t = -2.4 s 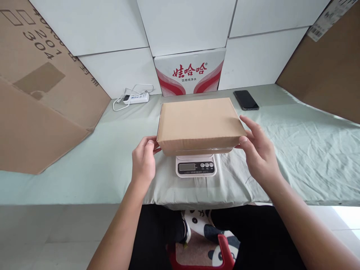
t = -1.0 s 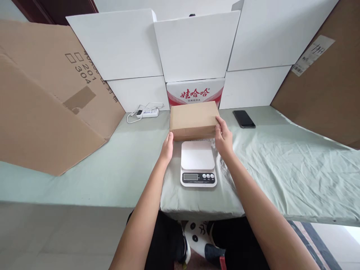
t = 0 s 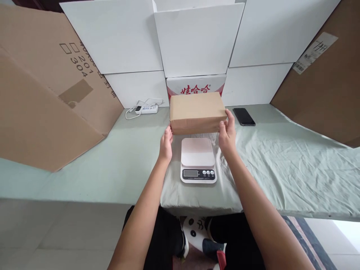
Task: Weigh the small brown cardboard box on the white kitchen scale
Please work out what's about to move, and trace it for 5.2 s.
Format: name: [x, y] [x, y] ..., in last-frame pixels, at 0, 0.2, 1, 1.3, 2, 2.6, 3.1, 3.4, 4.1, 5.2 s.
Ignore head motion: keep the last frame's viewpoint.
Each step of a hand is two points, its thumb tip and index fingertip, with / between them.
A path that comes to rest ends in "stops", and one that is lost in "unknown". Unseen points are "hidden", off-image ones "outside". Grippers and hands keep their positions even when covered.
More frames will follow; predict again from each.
small brown cardboard box: [197, 113] [197, 120] [202, 141] [202, 139] [203, 140] [203, 140] [203, 140] [204, 139] [198, 111] [197, 119]
left hand: [165, 127]/[173, 122] [163, 138]/[171, 135] [161, 156]/[169, 153] [162, 154]/[171, 152] [157, 154]/[165, 149] [158, 154]/[166, 146] [162, 155]/[173, 142] [162, 153]/[173, 141] [161, 118]/[174, 118] [172, 122]/[182, 125]

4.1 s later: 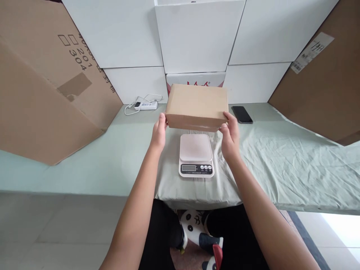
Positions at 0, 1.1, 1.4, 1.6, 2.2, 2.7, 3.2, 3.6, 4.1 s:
small brown cardboard box: [197, 107] [197, 116] [199, 110] [198, 119] [203, 132] stops
left hand: [161, 113]/[174, 114] [171, 118]/[181, 121] [169, 119]/[177, 116] [164, 128]/[171, 126] [157, 134]/[167, 143] [156, 133]/[167, 142] [156, 133]/[166, 142] [157, 133]/[166, 142] [155, 134]/[167, 139]

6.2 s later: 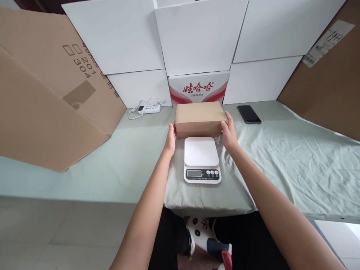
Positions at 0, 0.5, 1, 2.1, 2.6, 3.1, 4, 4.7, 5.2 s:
small brown cardboard box: [200, 119] [199, 120] [204, 118] [206, 137] [206, 137] [206, 137] [205, 128] [198, 120] [199, 120]
left hand: [168, 122]/[177, 119] [170, 123]/[180, 122] [164, 128]/[178, 126] [161, 140]/[175, 146] [136, 136]/[153, 137] [141, 136]/[157, 138] [164, 137]/[178, 137] [168, 121]/[180, 118] [164, 123]/[174, 123]
right hand: [221, 122]/[224, 113] [219, 125]/[220, 113] [229, 132]/[238, 111] [234, 150]/[236, 135] [279, 139]/[283, 126] [274, 137]/[273, 128] [241, 137]/[240, 119] [221, 120]/[221, 112] [226, 127]/[226, 117]

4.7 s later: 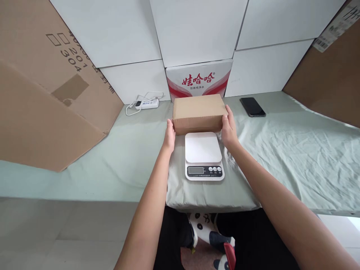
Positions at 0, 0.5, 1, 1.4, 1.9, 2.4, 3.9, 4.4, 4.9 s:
small brown cardboard box: [199, 114] [200, 114] [201, 112] [206, 113] [206, 132] [207, 132] [205, 129] [200, 106] [201, 114]
left hand: [167, 116]/[180, 113] [163, 118]/[173, 118] [168, 117]/[179, 116] [154, 128]/[172, 131] [151, 138]/[170, 144] [149, 137]/[170, 143] [161, 135]/[176, 136] [165, 114]/[176, 114] [169, 117]/[176, 115]
right hand: [224, 113]/[224, 105] [229, 120]/[228, 110] unknown

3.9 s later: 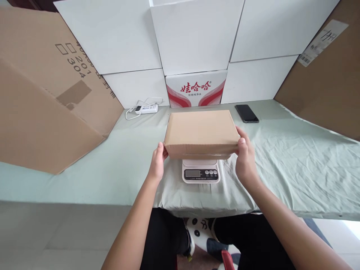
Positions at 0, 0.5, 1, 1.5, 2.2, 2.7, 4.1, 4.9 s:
small brown cardboard box: [201, 134] [197, 113] [197, 119] [198, 120] [201, 130] [202, 136] [203, 136] [199, 114]
left hand: [159, 139]/[174, 140] [164, 119]/[174, 119] [168, 122]/[174, 121] [165, 122]/[175, 122] [156, 132]/[165, 144] [161, 135]/[166, 146] [162, 136]/[168, 145] [170, 122]/[177, 117]
right hand: [240, 137]/[232, 126] [213, 120]/[224, 105] [214, 121]/[222, 111] unknown

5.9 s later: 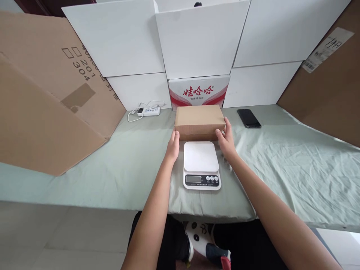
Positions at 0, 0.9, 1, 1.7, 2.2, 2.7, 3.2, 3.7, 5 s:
small brown cardboard box: [200, 122] [206, 143] [207, 143] [206, 143] [206, 143] [206, 142] [208, 122] [201, 118] [201, 120]
right hand: [216, 129]/[223, 117] [230, 157]/[236, 144] [230, 156]/[236, 144] [230, 155]/[235, 143] [235, 155]/[241, 139] [235, 152]/[236, 137] [240, 137]/[240, 120] [225, 128]/[226, 115] [222, 134]/[232, 115]

